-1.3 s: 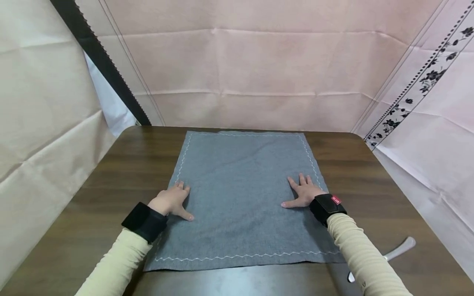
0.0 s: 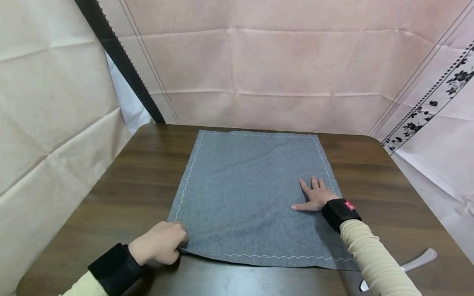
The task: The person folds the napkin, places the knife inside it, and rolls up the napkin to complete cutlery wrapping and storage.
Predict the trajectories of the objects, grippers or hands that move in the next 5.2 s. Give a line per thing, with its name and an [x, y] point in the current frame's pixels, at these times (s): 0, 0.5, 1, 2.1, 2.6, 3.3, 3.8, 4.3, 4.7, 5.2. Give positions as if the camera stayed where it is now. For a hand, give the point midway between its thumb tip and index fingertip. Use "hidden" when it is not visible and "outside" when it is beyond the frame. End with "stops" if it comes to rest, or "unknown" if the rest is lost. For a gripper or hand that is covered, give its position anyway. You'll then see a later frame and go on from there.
gray cloth napkin with white stitching: [257, 197] [258, 196] [257, 195] [265, 193] [261, 198] [268, 193] [270, 190] [273, 187] [277, 185] [280, 181]
left hand: [172, 246] [190, 224] [199, 222] [208, 213] [216, 221] [226, 219] [235, 213] [246, 203] [248, 204] [244, 200]

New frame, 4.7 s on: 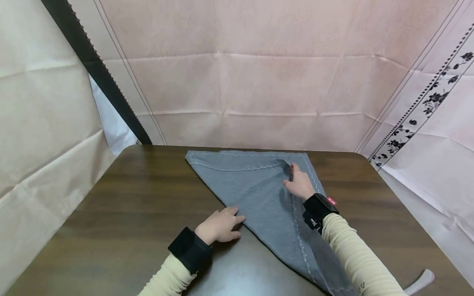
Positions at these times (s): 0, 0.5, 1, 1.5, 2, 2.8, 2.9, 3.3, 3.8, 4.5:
gray cloth napkin with white stitching: [270, 204] [272, 199] [273, 195] [280, 188] [278, 186] [276, 181] [276, 181] [273, 180] [267, 184] [256, 195]
left hand: [240, 227] [236, 223] [236, 219] [231, 220] [229, 219] [242, 195] [242, 197] [240, 205] [239, 225] [238, 250]
right hand: [287, 171] [292, 168] [293, 163] [301, 151] unknown

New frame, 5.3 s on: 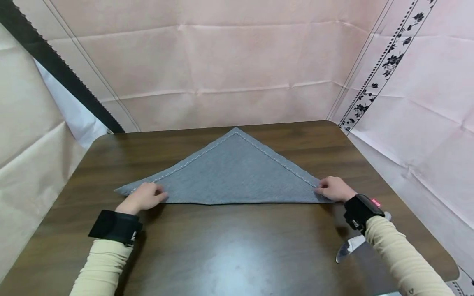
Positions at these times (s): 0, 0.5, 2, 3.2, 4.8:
gray cloth napkin with white stitching: [236, 174] [236, 176] [228, 192] stops
left hand: [165, 196] [148, 199] [143, 224] [203, 224] [175, 221]
right hand: [314, 191] [322, 199] [303, 204] [251, 220] [366, 233]

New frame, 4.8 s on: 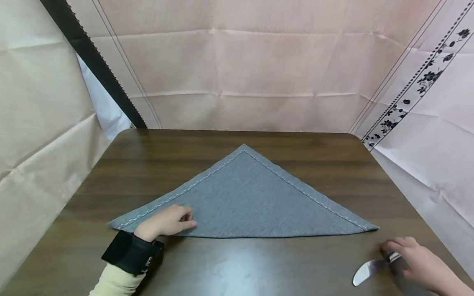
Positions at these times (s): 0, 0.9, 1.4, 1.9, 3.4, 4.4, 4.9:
silver table knife: [390, 260] [382, 260] [388, 258] [382, 248] [294, 215] [245, 216] [243, 223]
right hand: [391, 258] [387, 263] [386, 262] [381, 253] [293, 218] [245, 218] [243, 225]

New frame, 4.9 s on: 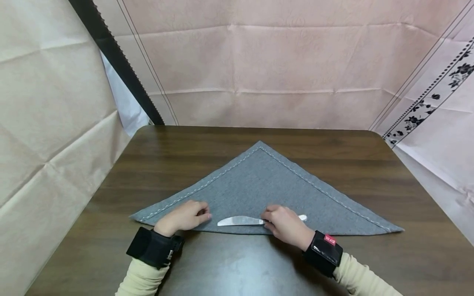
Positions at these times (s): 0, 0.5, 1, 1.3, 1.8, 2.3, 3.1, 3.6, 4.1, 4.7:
gray cloth napkin with white stitching: [261, 198] [261, 198] [261, 198] [261, 198] [261, 198] [264, 199] [265, 199] [275, 193] [265, 199] [270, 200]
silver table knife: [262, 221] [262, 224] [263, 224] [264, 224] [268, 228] [267, 234] stops
left hand: [207, 218] [207, 219] [208, 219] [207, 218] [188, 207] [136, 217] [139, 205] [150, 200] [166, 198] [192, 197]
right hand: [262, 224] [263, 225] [276, 224] [277, 225] [280, 225] [282, 224] [280, 226] [231, 212] [218, 224] [193, 202]

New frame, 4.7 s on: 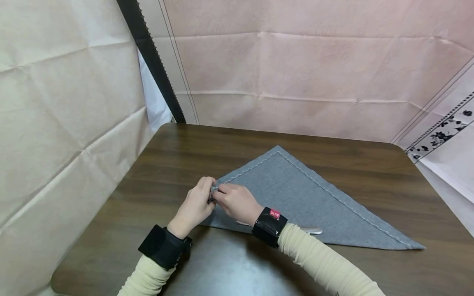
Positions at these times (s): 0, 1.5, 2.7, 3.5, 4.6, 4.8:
gray cloth napkin with white stitching: [289, 202] [284, 209] [303, 205] stops
left hand: [213, 194] [222, 219] [239, 226] [252, 229] [254, 181] [254, 181]
right hand: [214, 198] [283, 197] [326, 230] [326, 241] [319, 243] [318, 243]

